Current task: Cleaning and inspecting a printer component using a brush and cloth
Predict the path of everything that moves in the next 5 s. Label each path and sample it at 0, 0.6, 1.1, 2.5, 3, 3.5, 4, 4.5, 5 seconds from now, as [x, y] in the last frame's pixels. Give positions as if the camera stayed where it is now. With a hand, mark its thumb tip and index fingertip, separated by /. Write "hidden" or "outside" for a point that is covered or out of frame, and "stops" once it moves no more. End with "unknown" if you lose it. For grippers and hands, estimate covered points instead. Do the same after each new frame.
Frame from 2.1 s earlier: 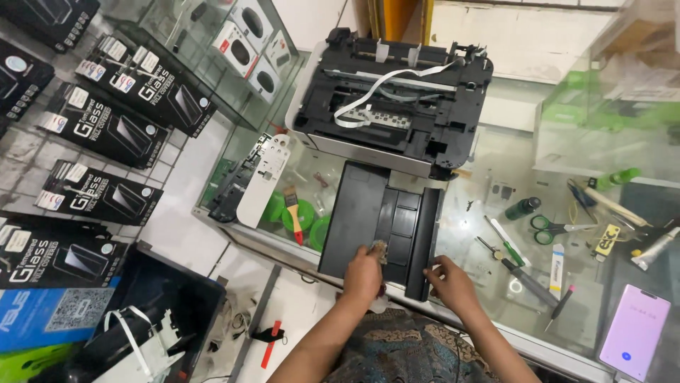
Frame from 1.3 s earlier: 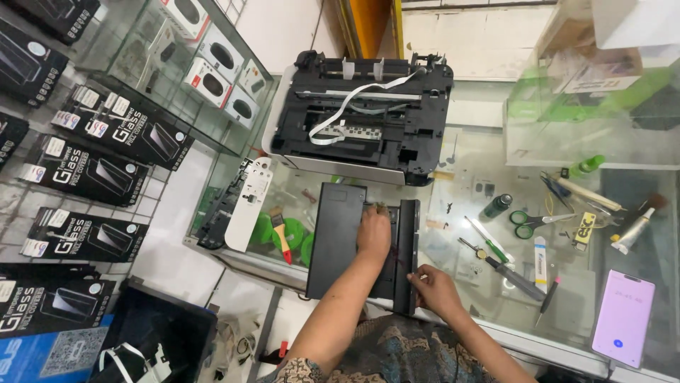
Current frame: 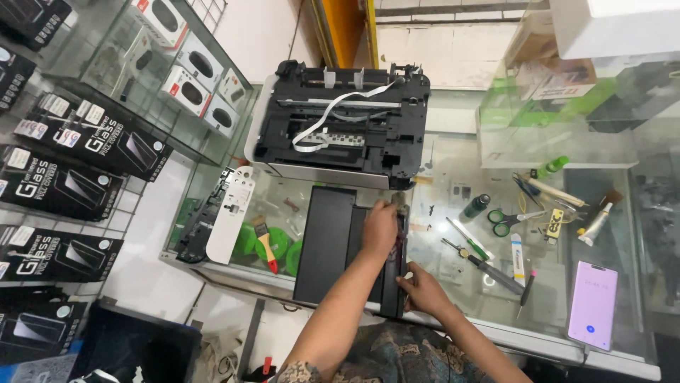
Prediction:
black plastic printer paper tray: [348, 251] [351, 250] [352, 251] [351, 255] [353, 255] [343, 266] [334, 272] [326, 271] [328, 266]
maroon and beige cloth: [396, 221] [391, 275] [378, 236] [360, 331] [311, 308] [293, 320] [292, 322] [282, 324] [289, 328]
left hand: [393, 212]/[397, 213] [387, 264]/[388, 258] [366, 230]/[372, 223] [349, 319]/[358, 316] [313, 284]/[310, 273] [296, 293]/[293, 272] [296, 292]/[299, 271] [286, 296]/[288, 269] [293, 297]/[289, 265]
right hand: [397, 279]/[403, 278] [396, 284]/[398, 276] [399, 283]/[403, 279] [395, 277]/[405, 283] [399, 274]/[405, 264] [397, 275]/[399, 264] [368, 281]/[374, 273] [369, 279]/[370, 275] [367, 284]/[371, 278]

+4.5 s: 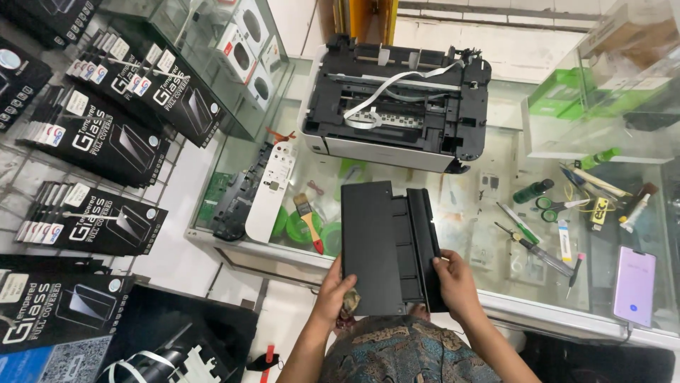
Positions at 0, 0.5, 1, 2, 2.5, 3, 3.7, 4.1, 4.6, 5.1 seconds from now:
black plastic printer paper tray: [390, 250] [401, 243] [421, 247] [460, 237] [430, 259] [432, 236] [412, 233] stops
maroon and beige cloth: [348, 303] [366, 306] [389, 308] [375, 310] [368, 311] [359, 276] [353, 268] [326, 212] [340, 218] [340, 218]
left hand: [354, 274]/[349, 248] [370, 274]/[360, 242] [397, 276]/[383, 244] [458, 307]/[452, 264] [372, 260]/[375, 263] [367, 239]/[361, 236] [354, 238]/[349, 230] [317, 211]/[315, 199] [395, 270]/[396, 255] [410, 282]/[412, 266]
right hand: [436, 259]/[434, 255] [443, 262]/[443, 256] [456, 260]/[448, 256] [483, 256]/[452, 243] [501, 231]/[492, 226] [488, 248]/[484, 241] [461, 257]/[473, 262] [496, 282]/[501, 292] [569, 284]/[572, 270] [544, 261]/[547, 247]

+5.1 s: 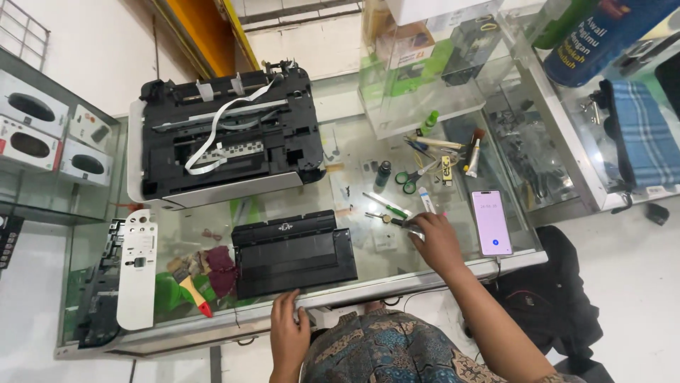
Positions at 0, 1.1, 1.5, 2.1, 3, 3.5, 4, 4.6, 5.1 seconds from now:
small dark green bottle: [382, 176] [345, 282] [347, 313] [329, 257] [304, 247] [323, 234] [374, 224] [358, 173] [356, 175]
paintbrush with red-tipped handle: [189, 286] [189, 286] [189, 286] [189, 286] [189, 286] [189, 286] [185, 290] [202, 331] [289, 273]
left hand: [300, 308]/[299, 291] [322, 302]/[310, 274] [334, 306]/[335, 302] [285, 317]/[288, 304] [299, 326]/[302, 316] [283, 327]/[286, 316] [196, 295]/[179, 297] [215, 341]/[209, 331] [300, 276]/[294, 261]
right hand: [412, 236]/[411, 223] [346, 296]/[337, 281] [349, 319]/[338, 311] [327, 270]/[325, 250] [311, 250]/[298, 245] [320, 245]/[316, 229] [375, 218]/[376, 195] [354, 177]/[356, 161] [338, 273]/[335, 230]

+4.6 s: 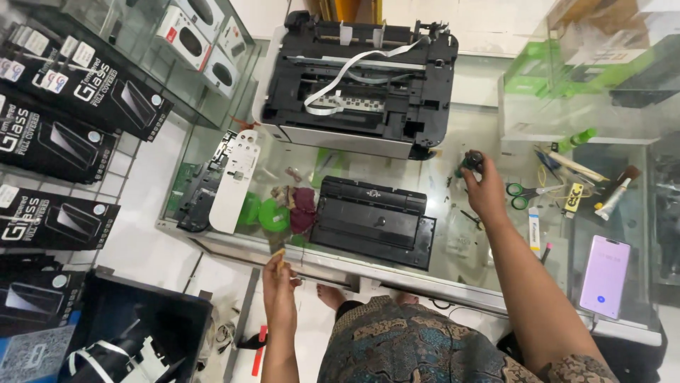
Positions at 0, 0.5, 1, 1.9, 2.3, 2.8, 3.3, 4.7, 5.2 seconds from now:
paintbrush with red-tipped handle: [278, 255] [371, 238] [378, 250] [371, 265] [314, 234] [331, 232] [305, 228] [397, 241] [431, 237]
left hand: [285, 269]/[281, 258] [379, 244]/[378, 228] [385, 254]/[390, 244] [376, 269]/[377, 258] [320, 237]/[319, 226] [335, 235]/[331, 230] [307, 227]/[312, 226] [397, 247]/[403, 236] [436, 248]/[435, 241]
right hand: [464, 168]/[473, 152] [411, 255]/[425, 214] [405, 264]/[421, 221] [412, 275]/[425, 224] [407, 285]/[424, 227] [408, 288]/[425, 226] [406, 283]/[424, 225] [420, 279]/[447, 213] [423, 277]/[449, 213]

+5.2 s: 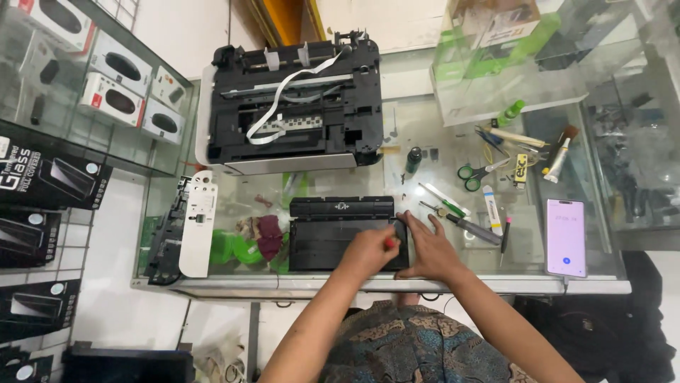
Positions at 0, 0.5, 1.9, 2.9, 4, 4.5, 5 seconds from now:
paintbrush with red-tipped handle: [391, 240] [389, 240] [349, 207] [359, 235] [387, 283] [380, 273] [272, 241]
left hand: [399, 250]/[397, 243] [403, 250]/[397, 244] [354, 208]/[357, 203] [368, 234]/[369, 234] [402, 287]/[399, 282] [385, 270]/[382, 275] [280, 235]/[280, 226]

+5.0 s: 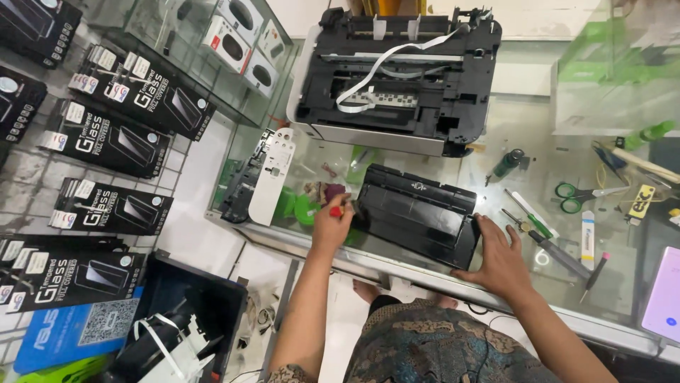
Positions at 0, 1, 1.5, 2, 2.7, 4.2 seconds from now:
black plastic printer paper tray: [416, 215] [407, 219] [406, 222] [413, 231] [407, 224] [411, 221]
paintbrush with red-tipped handle: [340, 209] [361, 239] [366, 252] [345, 242] [343, 218] [432, 205]
left hand: [349, 205]/[351, 196] [366, 246]/[366, 240] [381, 246]/[382, 247] [355, 238]/[355, 238] [345, 219]/[341, 221] [438, 211]/[444, 194]
right hand: [454, 275]/[478, 217] [444, 238]/[456, 212] [436, 204]/[438, 204] [480, 236]/[473, 237] [464, 244]/[474, 244] [441, 292]/[463, 228]

